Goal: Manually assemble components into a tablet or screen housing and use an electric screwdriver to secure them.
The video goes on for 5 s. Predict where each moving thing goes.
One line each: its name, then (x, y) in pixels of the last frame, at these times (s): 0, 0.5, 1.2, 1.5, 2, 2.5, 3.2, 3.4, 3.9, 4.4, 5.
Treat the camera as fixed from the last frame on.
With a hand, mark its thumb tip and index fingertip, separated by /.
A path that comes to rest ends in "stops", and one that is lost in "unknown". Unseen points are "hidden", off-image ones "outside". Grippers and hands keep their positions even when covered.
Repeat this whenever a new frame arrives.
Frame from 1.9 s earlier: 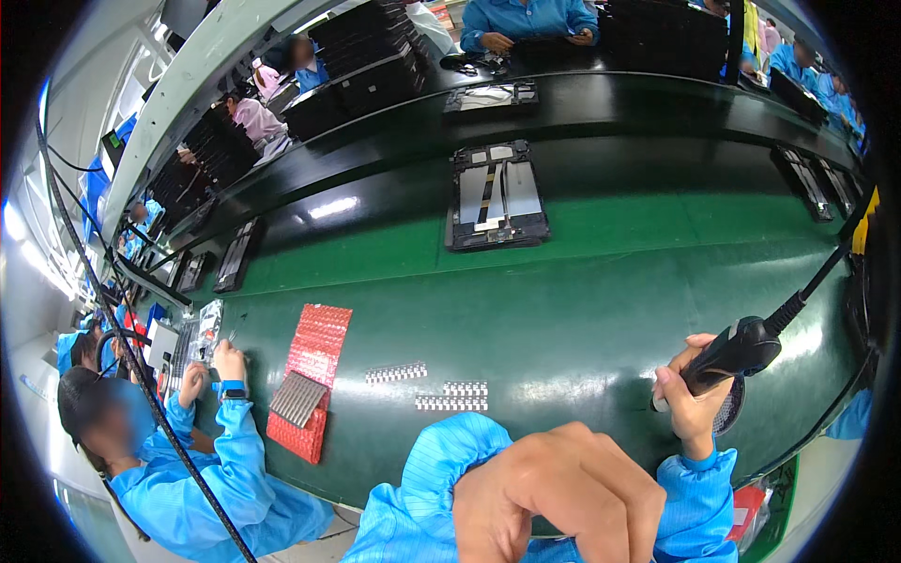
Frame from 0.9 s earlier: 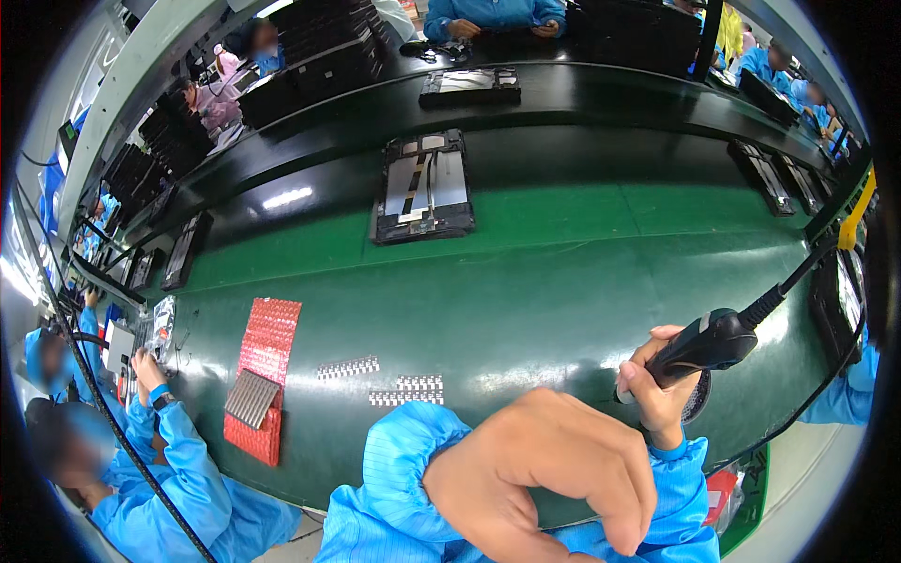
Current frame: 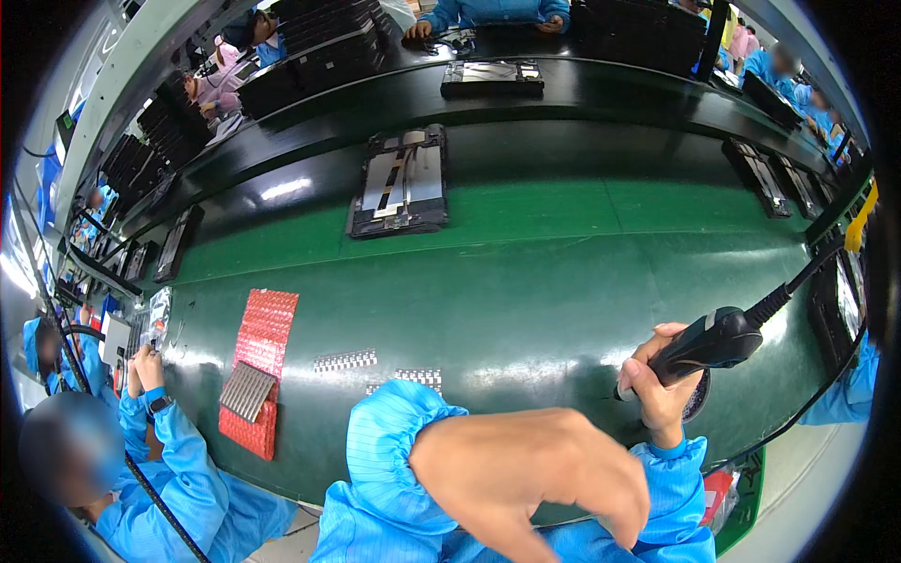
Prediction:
left hand: outside/(631, 537) outside/(613, 547) outside/(632, 534) outside/(630, 546) outside/(631, 547) outside/(638, 544) outside/(649, 532) outside/(666, 511) (549, 510)/(567, 492) (398, 391)/(390, 368) (394, 378)/(388, 364)

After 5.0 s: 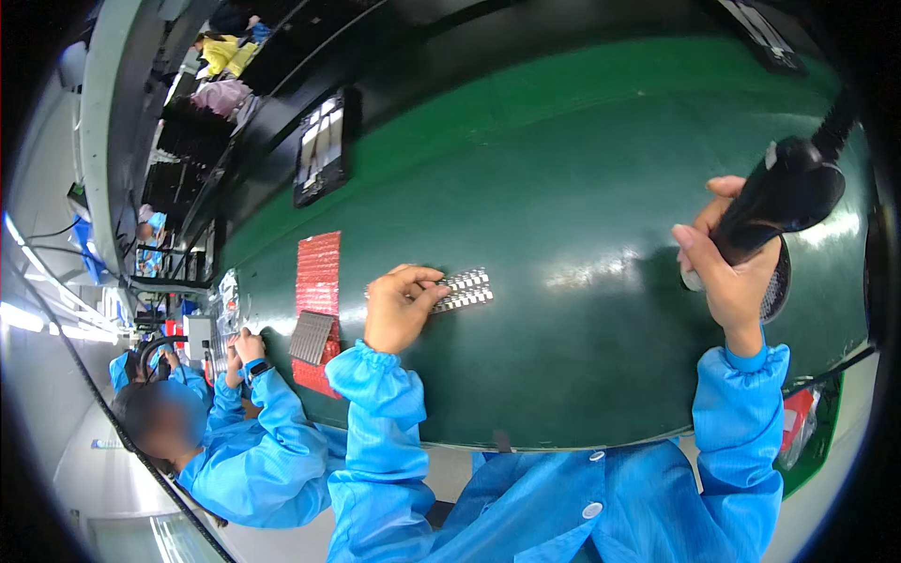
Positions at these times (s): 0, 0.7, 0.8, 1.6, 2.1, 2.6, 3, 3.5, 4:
black electric screwdriver: (769, 205) (762, 209) (763, 208) (764, 214) (744, 205) (656, 216) (628, 217) (641, 200) (856, 203)
black tablet housing with silver panel: (760, 34) (760, 34) (760, 34) (760, 34) (760, 34) (760, 34) (760, 34) (729, 22) (649, 198)
left hand: (446, 290)/(438, 276) (489, 285)/(483, 276) (526, 282)/(524, 274) (599, 263)/(597, 249) (564, 263)/(582, 248) (653, 175)/(643, 147) (721, 88)/(709, 28) (656, 53)/(675, 24) (575, 318)/(612, 280)
right hand: (679, 230)/(710, 179) (684, 228)/(714, 182) (685, 227)/(715, 182) (718, 229)/(731, 172) (670, 229)/(698, 183) (649, 252)/(668, 195) (639, 265)/(651, 192) (630, 256)/(652, 192) (783, 200)/(805, 179)

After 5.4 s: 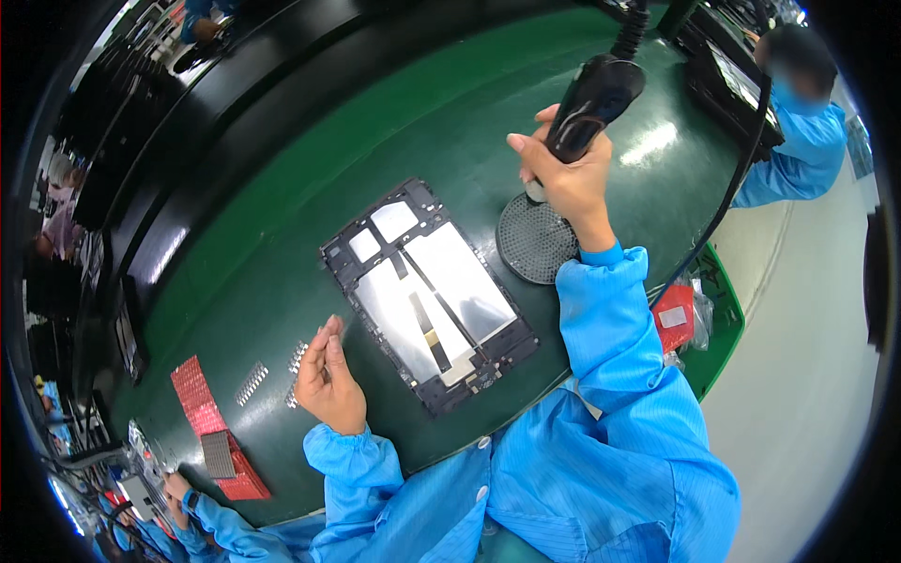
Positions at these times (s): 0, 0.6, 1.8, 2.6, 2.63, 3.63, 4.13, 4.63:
black electric screwdriver: (586, 115) (449, 192) (363, 211) (379, 191) (379, 191) (376, 191) (343, 206) (357, 234)
left hand: (333, 341)/(326, 328) (371, 311)/(371, 307) (370, 303)/(365, 295) (356, 312)/(354, 298) (358, 313)/(355, 300) (371, 298)/(369, 293) stops
right hand: (516, 140)/(539, 119) (355, 275)/(359, 214) (313, 287)/(312, 248) (323, 264)/(323, 220) (323, 264)/(323, 219) (309, 277)/(309, 234) (296, 282)/(294, 239) (306, 305)/(298, 267)

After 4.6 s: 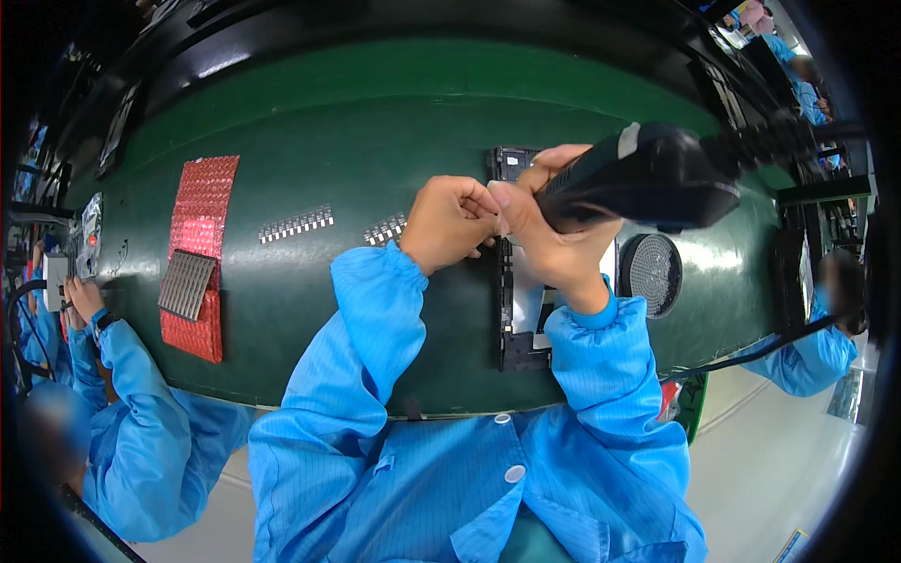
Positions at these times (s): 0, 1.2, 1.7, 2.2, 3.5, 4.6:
black electric screwdriver: (633, 180) (746, 219) (742, 217) (748, 228) (652, 172) (741, 230)
black tablet housing with silver panel: (549, 262) (549, 262) (549, 262) (549, 262) (549, 262) (574, 254)
left hand: (499, 221)/(498, 215) (499, 242)/(485, 244) (504, 242)/(488, 242) (503, 226)/(496, 232) (503, 231)/(502, 235) (546, 357)/(559, 340)
right hand: (497, 190)/(537, 153) (699, 193)/(716, 190) (692, 191)/(711, 188) (677, 196)/(708, 178) (520, 184)/(559, 148) (697, 199)/(719, 183)

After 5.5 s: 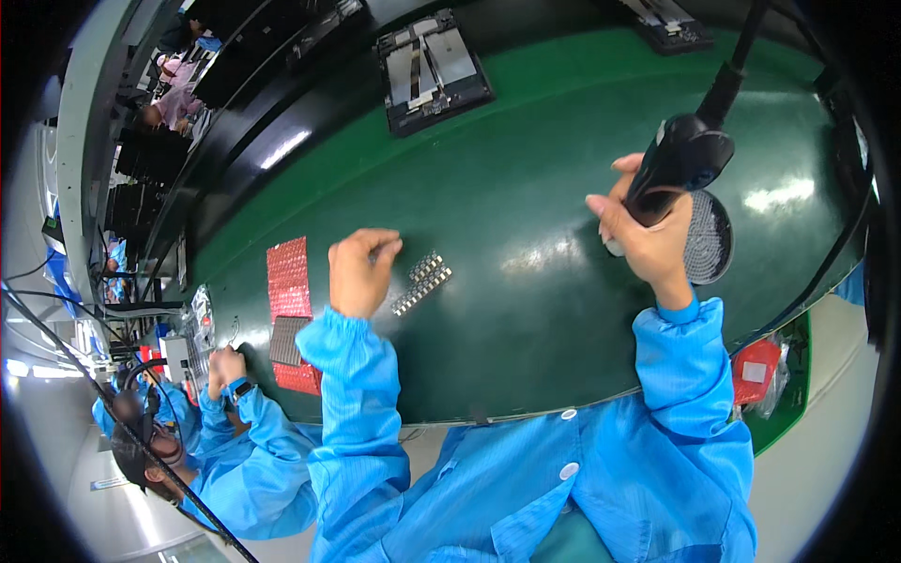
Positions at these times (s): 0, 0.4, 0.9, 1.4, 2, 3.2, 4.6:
black electric screwdriver: (673, 172) (674, 178) (677, 174) (680, 176) (676, 174) (577, 221) (776, 160)
black tablet housing with silver panel: (664, 23) (664, 23) (664, 23) (664, 23) (664, 23) outside (608, 245)
short strip of metal clips: (425, 266) (425, 266) (442, 272) stops
left hand: (399, 245)/(394, 232) (432, 298)/(411, 281) (432, 284)/(423, 279) (429, 287)/(417, 288) (383, 256)/(383, 250) (563, 65)/(571, 18) (568, 359)/(579, 342)
right hand: (594, 200)/(613, 166) (596, 207)/(613, 172) (595, 204)/(615, 168) (596, 204)/(618, 170) (598, 203)/(617, 169) (572, 244)/(589, 197) (715, 157)/(734, 146)

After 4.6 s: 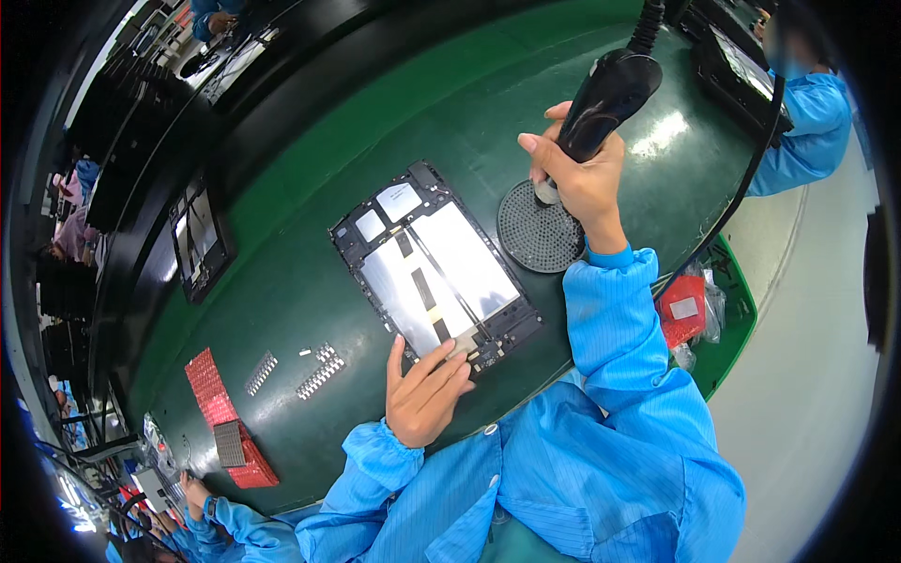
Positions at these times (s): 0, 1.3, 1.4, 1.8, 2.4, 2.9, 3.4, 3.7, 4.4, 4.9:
black electric screwdriver: (601, 110) (386, 161) (383, 166) (403, 159) (353, 181) (346, 194) (348, 215) (460, 132) (584, 96) (577, 99)
left hand: (462, 381)/(461, 364) (358, 289)/(357, 285) (356, 292)/(354, 287) (377, 282)/(376, 280) (376, 277)/(373, 276) (378, 277)/(377, 277) (381, 277)/(377, 278) (382, 273)/(376, 278) (368, 282)/(363, 288) (368, 282)/(363, 288)
right hand: (528, 139)/(549, 118) (332, 245)/(337, 203) (332, 244)/(335, 204) (339, 237)/(339, 190) (307, 259)/(304, 220) (307, 269)/(301, 233) (311, 287)/(299, 250) (379, 186)/(393, 113) (503, 130)/(524, 102) (498, 130)/(519, 106)

